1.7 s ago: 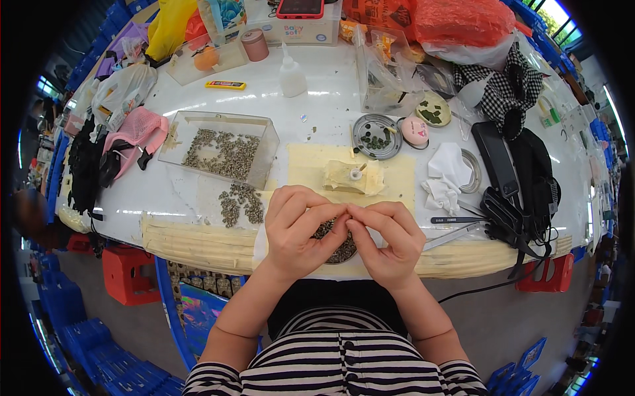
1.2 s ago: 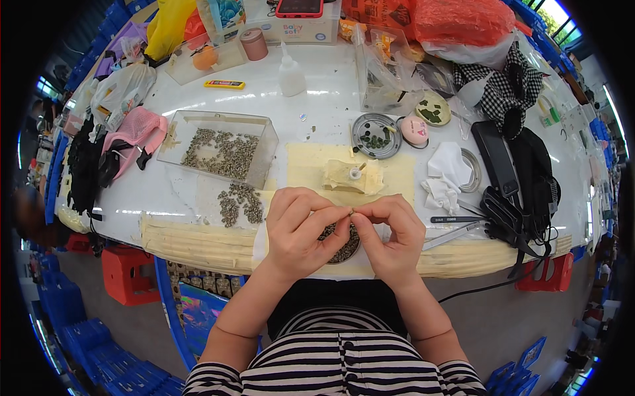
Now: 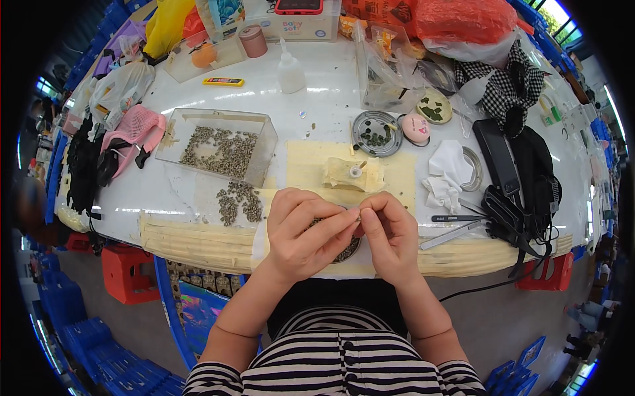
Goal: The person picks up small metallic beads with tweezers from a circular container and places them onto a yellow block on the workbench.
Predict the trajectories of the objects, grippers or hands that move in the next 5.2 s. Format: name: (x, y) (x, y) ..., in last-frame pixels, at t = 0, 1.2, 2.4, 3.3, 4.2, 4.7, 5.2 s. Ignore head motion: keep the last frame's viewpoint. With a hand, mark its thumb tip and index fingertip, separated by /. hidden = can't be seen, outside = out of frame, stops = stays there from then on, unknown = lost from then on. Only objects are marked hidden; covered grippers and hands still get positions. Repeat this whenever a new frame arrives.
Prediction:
right hand: (361, 212)/(358, 215) (350, 222)/(354, 209) (351, 220)/(354, 205) (357, 215)/(361, 214) (357, 216)/(359, 216) (367, 214)/(372, 216) (359, 79)/(367, 73)

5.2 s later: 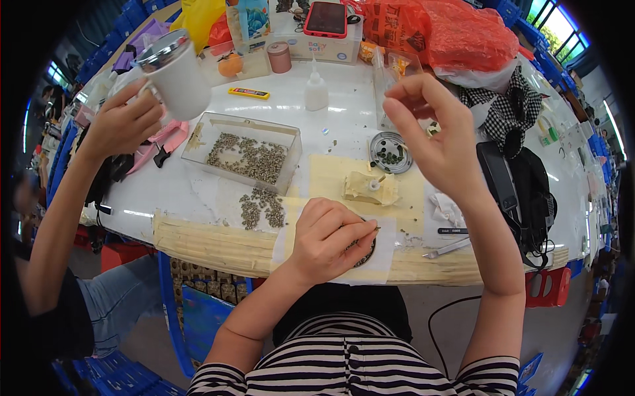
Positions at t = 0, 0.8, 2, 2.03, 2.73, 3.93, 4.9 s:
small metallic bead: (378, 228) (388, 246) (374, 219) (375, 218) (366, 206) stops
left hand: (367, 232)/(373, 225) (376, 248)/(384, 241) (366, 224)/(368, 219) (367, 223)/(368, 218) (356, 213)/(360, 208) stops
right hand: (388, 104)/(393, 100) (310, 20)/(345, 11) (441, 192)/(442, 182) (437, 192)/(439, 183) (375, 213)/(375, 203) (384, 182)/(389, 175) (397, 195)/(391, 197)

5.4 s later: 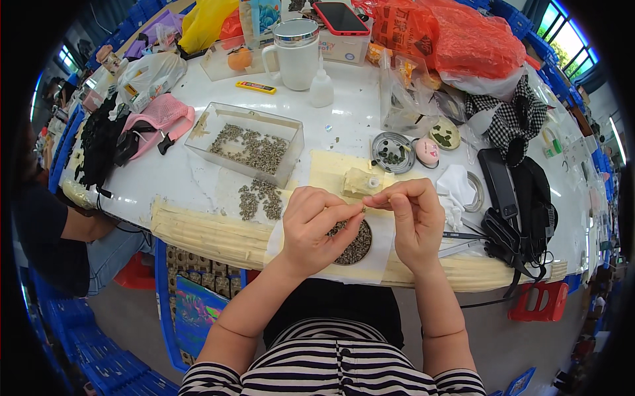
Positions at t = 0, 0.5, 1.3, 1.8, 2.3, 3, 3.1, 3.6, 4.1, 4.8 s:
right hand: (392, 193)/(388, 194) (402, 190)/(394, 192) (380, 196)/(382, 195) (363, 208)/(369, 205) (358, 218)/(361, 208) (358, 217)/(361, 204) (359, 217)/(361, 203) (363, 213)/(363, 207) (358, 216)/(360, 200) (361, 214)/(365, 203)

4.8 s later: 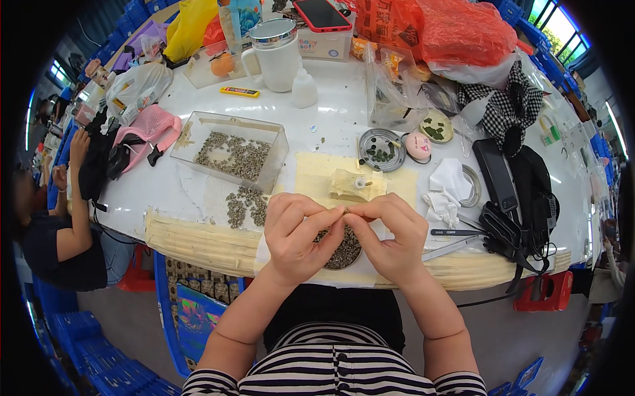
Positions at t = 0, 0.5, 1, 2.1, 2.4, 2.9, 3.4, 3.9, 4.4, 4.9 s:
right hand: (348, 217)/(351, 205) (346, 219)/(345, 200) (347, 220)/(349, 209) (349, 219)/(346, 202) (350, 218)/(347, 211) (345, 224)/(345, 211) (350, 217)/(354, 207) (355, 214)/(352, 219) (355, 215)/(353, 218) (346, 221)/(344, 207)

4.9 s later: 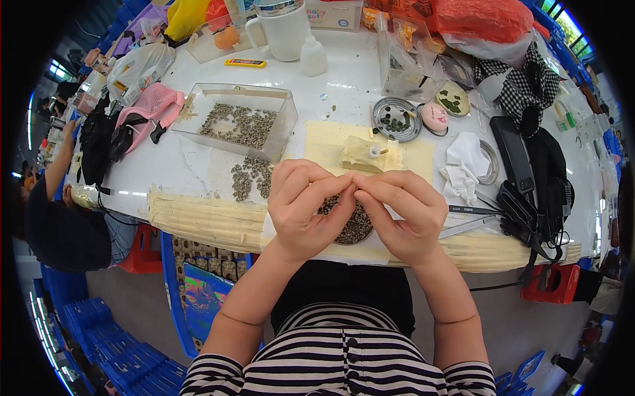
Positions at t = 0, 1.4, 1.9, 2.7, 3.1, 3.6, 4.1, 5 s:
small metallic bead: (353, 179) (355, 177) (356, 175) (366, 174) (347, 214) (346, 207) (313, 198) hidden
left hand: (349, 186)/(350, 179) (347, 184)/(350, 176) (348, 182)/(350, 173) (356, 183)/(359, 174) (342, 223)/(338, 218) (342, 214)/(343, 206) (304, 205)/(304, 198) (284, 204)/(283, 199)
right hand: (359, 192)/(357, 175) (362, 191)/(359, 169) (365, 188)/(358, 170) (372, 179)/(368, 172) (376, 175)/(372, 169) (375, 171)/(372, 168) (377, 173)/(373, 168) (409, 187)/(406, 187)

